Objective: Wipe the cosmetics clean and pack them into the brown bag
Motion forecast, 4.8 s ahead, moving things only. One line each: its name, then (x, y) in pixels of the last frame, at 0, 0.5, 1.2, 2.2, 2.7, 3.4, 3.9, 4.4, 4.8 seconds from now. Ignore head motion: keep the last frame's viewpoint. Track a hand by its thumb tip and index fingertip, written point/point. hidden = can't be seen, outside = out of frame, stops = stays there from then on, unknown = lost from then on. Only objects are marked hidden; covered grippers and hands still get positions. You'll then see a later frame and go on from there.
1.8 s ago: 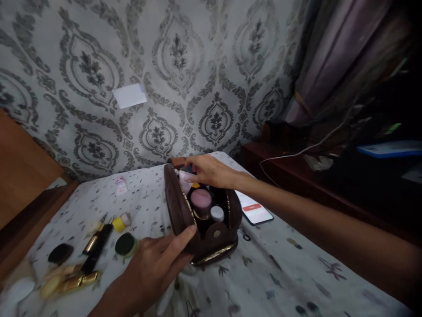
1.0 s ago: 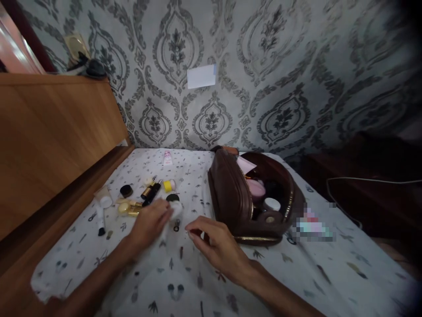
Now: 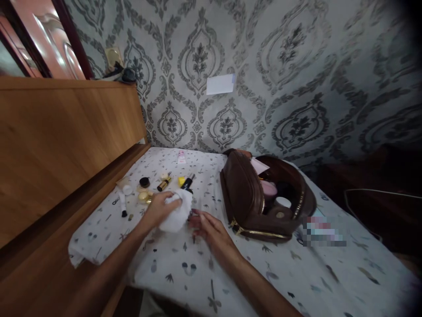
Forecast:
white wipe: (177, 212) (199, 237) (199, 208) (202, 215) (210, 226) (189, 199) (187, 199) (191, 209) (192, 212)
black cosmetic tube with silver cap: (187, 186) (205, 208) (214, 226) (211, 214) (199, 200) (202, 207) (200, 203) stops
left hand: (180, 199)/(178, 203) (197, 223)/(196, 232) (196, 191)/(193, 199) (208, 209)/(204, 200) (213, 220)/(207, 212) (192, 191)/(191, 185) (187, 189)/(187, 188) (198, 198)/(197, 196) (202, 200)/(199, 197)
right hand: (200, 214)/(192, 212) (206, 214)/(200, 214) (205, 223)/(197, 220) (204, 217)/(203, 213) (207, 220)/(213, 224) (209, 214)/(209, 219) (209, 214)/(208, 219) (206, 216)/(204, 220) (203, 219)/(204, 216)

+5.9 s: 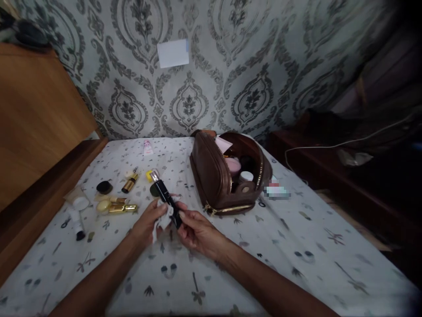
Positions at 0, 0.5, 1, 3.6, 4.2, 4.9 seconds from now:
white wipe: (163, 221) (168, 229) (165, 233) (155, 202) (156, 201) hidden
black cosmetic tube with silver cap: (167, 199) (179, 207) (184, 218) (170, 229) (172, 219) (175, 207)
left hand: (168, 202)/(173, 199) (180, 216)/(176, 211) (170, 223)/(171, 227) (170, 203)/(167, 209) (158, 189)/(161, 192) unknown
right hand: (180, 212)/(178, 219) (179, 222)/(181, 208) (191, 222)/(185, 214) (167, 246)/(179, 238) (171, 231)/(174, 223) (184, 215)/(183, 209)

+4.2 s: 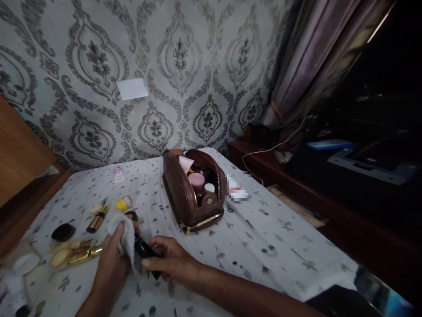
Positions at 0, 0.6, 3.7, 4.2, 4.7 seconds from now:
white wipe: (123, 233) hidden (196, 267) (195, 270) (192, 211)
black cosmetic tube with silver cap: (143, 250) (142, 236) (190, 226) (221, 244) (259, 166)
right hand: (139, 265)/(146, 254) (150, 243)/(153, 235) (226, 232)/(210, 232) (254, 221)/(239, 228) (292, 154)/(280, 157)

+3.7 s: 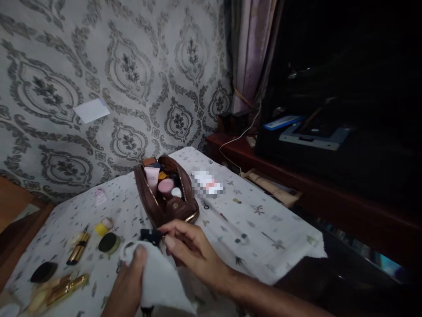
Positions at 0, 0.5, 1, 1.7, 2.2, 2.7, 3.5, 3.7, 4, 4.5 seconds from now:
white wipe: (158, 277) (157, 281) (156, 221) (151, 227) (153, 226) (152, 227) (130, 258) (142, 259) (134, 260) (105, 246)
black cosmetic tube with silver cap: (151, 237) (178, 249) (192, 167) (152, 183) (154, 183) (154, 180) stops
left hand: (146, 239)/(149, 244) (172, 297)/(169, 282) (133, 226)/(158, 197) (131, 233)/(156, 202) (131, 234)/(156, 201) (131, 236)/(156, 200) (130, 251)/(138, 234) (133, 256)/(145, 242) (139, 258)/(136, 254) (106, 244)/(108, 228)
right hand: (163, 239)/(158, 242) (183, 224)/(179, 232) (206, 152)/(202, 157) (152, 177)/(154, 182) (155, 175)/(155, 178) (159, 176)/(158, 177) (177, 212)/(180, 223) (168, 250)/(173, 263) (146, 269)/(147, 280) (128, 269)/(121, 275)

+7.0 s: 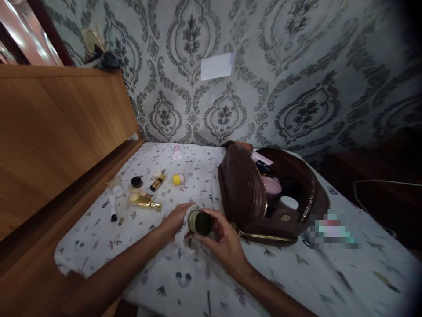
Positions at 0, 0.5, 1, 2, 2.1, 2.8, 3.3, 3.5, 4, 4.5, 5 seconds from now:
white wipe: (186, 231) (186, 247) (189, 242) (187, 216) (188, 216) (196, 211) (198, 210) (197, 209) (183, 233) (188, 222) (191, 224)
left hand: (201, 208)/(197, 216) (208, 217)/(204, 219) (204, 214)/(207, 204) (194, 205)/(194, 213) (192, 206)/(195, 210) (198, 205)/(201, 209) (198, 205)/(200, 209) (200, 206)/(198, 209) (191, 204)/(188, 205) (200, 202)/(189, 217) (198, 207)/(190, 222)
right hand: (196, 231)/(199, 213) (199, 226)/(207, 212) (199, 226)/(206, 209) (194, 235)/(202, 221) (194, 236)/(201, 221) (191, 245)/(198, 219) (189, 243)/(201, 216) (190, 243)/(200, 215) (193, 242)/(199, 214) (196, 239)/(202, 218) (204, 225)/(208, 211)

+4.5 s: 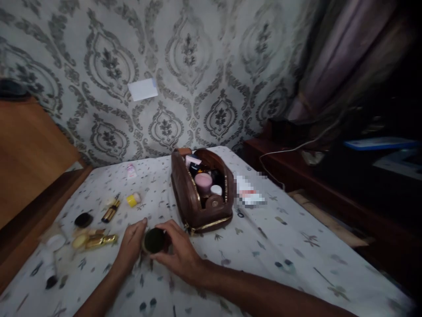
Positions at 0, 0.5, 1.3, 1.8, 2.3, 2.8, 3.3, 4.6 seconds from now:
white wipe: (142, 242) (145, 242) (179, 194) hidden hidden hidden hidden (178, 197)
jar with dark green lid: (154, 240) (161, 229) (229, 170) (219, 170) (203, 183) (197, 190) hidden (202, 192)
left hand: (150, 216)/(145, 235) (147, 222)/(144, 241) (180, 198)/(198, 185) (186, 196)/(195, 186) (183, 196)/(195, 186) (184, 194)/(194, 186) (183, 194)/(193, 187) (180, 201)/(194, 188)
right hand: (151, 256)/(153, 231) (157, 238)/(161, 221) (226, 176)/(233, 160) (219, 177)/(221, 162) (208, 187)/(206, 180) (200, 197)/(197, 194) (199, 206)/(197, 200) (230, 188)/(218, 182)

